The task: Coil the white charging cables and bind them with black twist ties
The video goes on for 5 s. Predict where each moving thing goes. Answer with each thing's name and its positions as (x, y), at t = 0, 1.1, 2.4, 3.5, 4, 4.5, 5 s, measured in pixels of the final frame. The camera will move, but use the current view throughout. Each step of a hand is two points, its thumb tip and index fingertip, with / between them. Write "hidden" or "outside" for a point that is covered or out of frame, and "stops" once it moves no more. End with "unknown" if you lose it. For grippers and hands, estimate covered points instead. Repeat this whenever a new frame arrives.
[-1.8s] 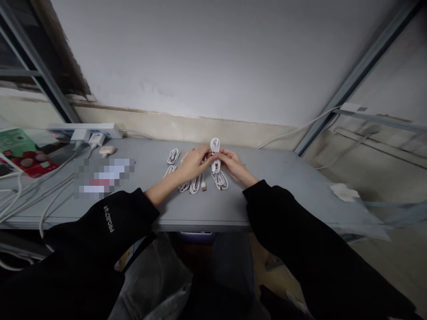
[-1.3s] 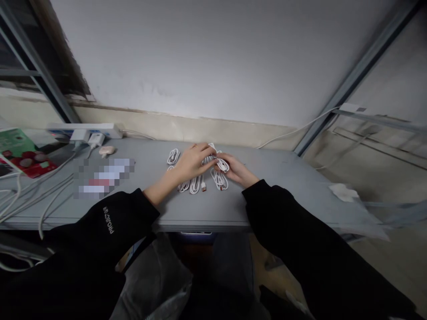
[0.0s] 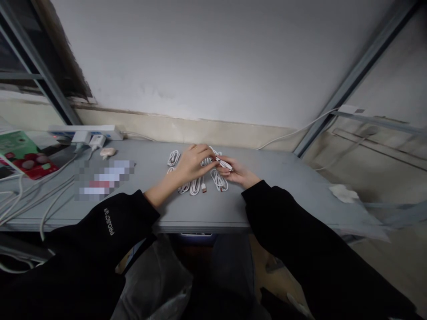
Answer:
coiled white charging cable: (220, 159) (216, 156) (214, 155) (212, 156) (212, 147) (209, 155) (211, 156)
left hand: (217, 161)/(214, 160) (214, 158)/(213, 159) (211, 152)/(211, 153) (206, 149)/(206, 156) (206, 148)/(204, 156) (207, 147)/(204, 155) (211, 148)/(209, 155)
right hand: (212, 156)/(215, 158) (213, 152)/(213, 155) (213, 153)/(215, 155) (217, 150)/(212, 149) (209, 157)/(214, 147) (213, 157)/(211, 156) (211, 156)/(219, 142)

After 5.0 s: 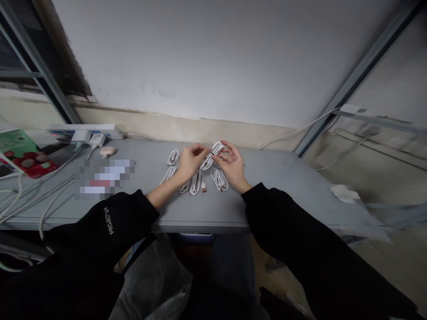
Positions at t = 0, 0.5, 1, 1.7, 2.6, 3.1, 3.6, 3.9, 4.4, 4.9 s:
coiled white charging cable: (211, 156) (213, 152) (214, 155) (213, 156) (209, 156) (158, 157) (157, 156) (159, 154) (157, 156) (155, 157)
left hand: (211, 147)/(209, 154) (215, 159)/(216, 154) (216, 156)/(209, 163) (215, 156)/(212, 163) (213, 157)/(209, 156) (163, 155)/(159, 157) (160, 154)/(159, 160) (162, 155)/(157, 156) (176, 151)/(171, 147) (173, 159)/(172, 154)
right hand: (211, 155)/(220, 141) (213, 153)/(220, 141) (216, 151)/(214, 141) (213, 152)/(217, 146) (212, 152)/(215, 151) (228, 145)/(229, 150) (230, 146)/(231, 151) (230, 147)/(230, 151) stops

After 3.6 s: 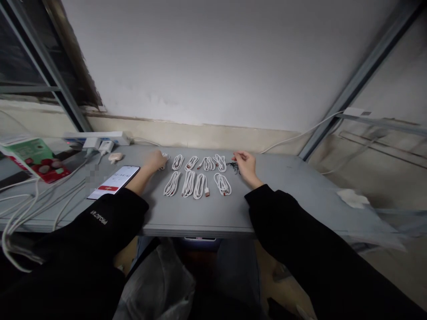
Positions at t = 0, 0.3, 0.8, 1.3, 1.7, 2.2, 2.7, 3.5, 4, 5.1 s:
coiled white charging cable: (177, 163) (177, 163) (177, 163) (180, 160) (179, 160) (177, 154) (214, 151) (223, 164) (222, 167) (204, 155)
left hand: (165, 159)/(164, 164) (166, 160)/(162, 161) (180, 156)/(175, 152) (178, 164)/(176, 159) (178, 164)/(175, 157) (177, 156)/(178, 154) (207, 159)/(206, 160) (214, 171)/(222, 164) (217, 174)/(221, 166) (209, 152)/(207, 161)
right hand: (233, 150)/(234, 155) (233, 151)/(234, 155) (232, 152)/(233, 157) (232, 154)/(232, 158) (231, 154)/(231, 158) (230, 154)/(230, 158) (228, 150)/(228, 142) (220, 159)/(219, 164) (218, 160)/(216, 165) (232, 164)/(233, 164)

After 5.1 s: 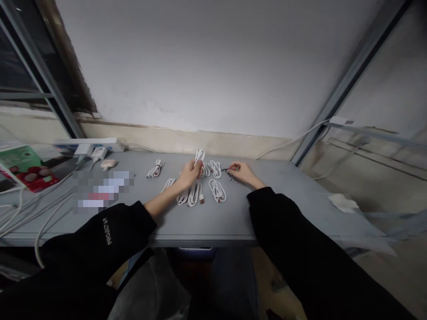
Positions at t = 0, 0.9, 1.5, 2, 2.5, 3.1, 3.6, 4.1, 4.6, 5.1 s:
coiled white charging cable: (198, 162) (196, 163) (203, 164) (203, 163) (208, 170) (210, 166) (213, 165) (214, 169) (216, 171) (215, 174)
black twist tie: (226, 170) (230, 162) (214, 169) (212, 166) (206, 163) (208, 165) (208, 161) (209, 164) (210, 163) (212, 167)
left hand: (204, 158)/(202, 168) (208, 163)/(203, 170) (209, 169)/(210, 170) (206, 164)/(208, 164) (211, 172)/(210, 173) (210, 160)/(207, 174) (215, 164)/(214, 173) (219, 167)/(214, 176) (220, 168)/(216, 178) (221, 173)/(217, 179)
right hand: (227, 170)/(228, 170) (229, 156)/(231, 159) (213, 166)/(216, 168) (211, 166)/(213, 168) (211, 170)/(206, 170) (210, 168)/(215, 152) (215, 164)/(217, 162) (217, 164)/(217, 160) (215, 165)/(214, 161) (215, 167)/(213, 158)

